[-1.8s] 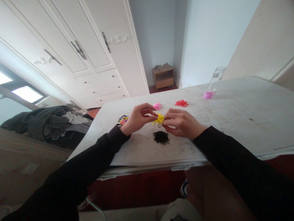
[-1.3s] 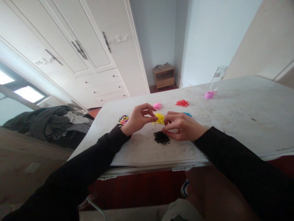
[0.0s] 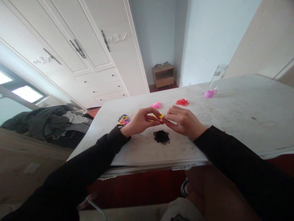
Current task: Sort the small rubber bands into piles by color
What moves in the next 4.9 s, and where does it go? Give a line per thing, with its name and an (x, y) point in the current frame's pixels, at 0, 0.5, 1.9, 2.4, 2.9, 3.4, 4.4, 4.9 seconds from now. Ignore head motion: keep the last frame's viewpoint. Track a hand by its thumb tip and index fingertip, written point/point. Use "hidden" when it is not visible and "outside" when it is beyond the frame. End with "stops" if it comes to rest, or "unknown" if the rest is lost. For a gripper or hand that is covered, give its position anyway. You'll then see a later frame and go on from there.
small blue rubber band: hidden hidden hidden (155, 112) (162, 116) (185, 111) hidden hidden
left hand: (163, 124)/(159, 118) (162, 121)/(158, 118) (157, 110)/(152, 107) (158, 111)/(152, 110) (161, 117)/(155, 113) (142, 108)/(139, 107) (131, 114)/(130, 114) (130, 120)/(130, 117)
right hand: (164, 120)/(165, 124) (164, 118)/(165, 122) (166, 117)/(166, 119) (165, 119)/(165, 120) (165, 117)/(165, 120) (189, 109)/(189, 111) stops

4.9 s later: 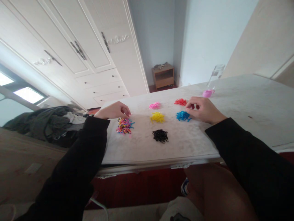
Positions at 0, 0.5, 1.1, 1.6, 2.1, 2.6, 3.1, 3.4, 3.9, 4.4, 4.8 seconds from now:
left hand: (129, 119)/(129, 117) (128, 119)/(130, 116) (128, 116)/(129, 112) (129, 115)/(129, 111) (128, 114)/(129, 110) (130, 115)/(130, 110) (130, 115)/(130, 110) (130, 114)/(130, 110) (128, 116)/(128, 111) (127, 118)/(129, 113) (128, 119)/(130, 113)

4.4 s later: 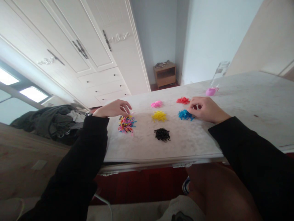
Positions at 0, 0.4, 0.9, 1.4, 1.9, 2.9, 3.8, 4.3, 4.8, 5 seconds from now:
small red rubber band: hidden hidden hidden hidden (148, 111) (152, 111) (154, 112) (158, 108) (186, 95) (185, 97)
left hand: (128, 117)/(131, 112) (130, 117)/(132, 112) (130, 115)/(132, 111) (136, 112)/(136, 107) (149, 111)/(146, 107) (154, 113)/(148, 110) stops
right hand: (188, 110)/(192, 112) (188, 109)/(192, 113) (188, 110)/(192, 113) (188, 110)/(192, 113) (187, 109)/(189, 112) (154, 111)/(154, 112) (158, 112)/(159, 114) (161, 106)/(163, 109) (186, 96)/(188, 97) (185, 97)/(187, 99)

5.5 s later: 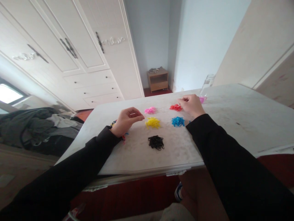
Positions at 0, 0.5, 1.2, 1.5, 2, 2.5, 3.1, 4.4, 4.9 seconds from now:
left hand: (146, 118)/(140, 116) (145, 116)/(142, 112) (130, 114)/(128, 112) (124, 122)/(128, 121) (124, 122)/(129, 120) (124, 124)/(127, 120) (123, 124)/(129, 119) (127, 128)/(129, 121) (126, 126)/(130, 120)

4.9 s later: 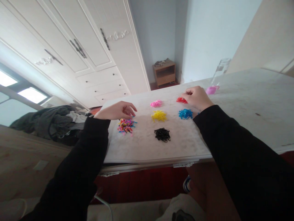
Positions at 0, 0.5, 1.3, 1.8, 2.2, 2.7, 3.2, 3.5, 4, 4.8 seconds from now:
small blue rubber band: hidden hidden (153, 116) (155, 116) (156, 116) (156, 115) (158, 117) (158, 116) (160, 109) (193, 111)
left hand: (133, 120)/(136, 114) (133, 117)/(136, 112) (154, 119)/(150, 111) (156, 121)/(152, 114) stops
right hand: (182, 96)/(186, 101) (182, 97)/(186, 101) (155, 117)/(155, 117) (158, 117)/(157, 118) (160, 116)/(159, 117) (162, 116)/(161, 116) (164, 117)/(163, 118) (162, 117)/(161, 118) (166, 109)/(166, 111) (196, 112)/(194, 115)

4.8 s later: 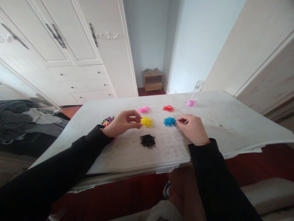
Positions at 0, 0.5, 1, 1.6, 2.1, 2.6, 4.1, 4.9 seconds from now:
small pink rubber band: (141, 125) (141, 126) (141, 126) (141, 125) (142, 125) (141, 125) (141, 109) hidden
left hand: (144, 127)/(139, 121) (144, 127)/(139, 122) (144, 127)/(139, 122) (143, 126)/(138, 121) (143, 126)/(140, 122) (143, 126)/(140, 121) (140, 113)/(142, 108) (119, 117)/(118, 116)
right hand: (178, 121)/(177, 123) (182, 125)/(179, 121) (181, 126)/(178, 122) (151, 126)/(150, 128) (144, 124)/(144, 127) (143, 126)/(141, 129) (154, 122)/(153, 124) (156, 123)/(155, 127)

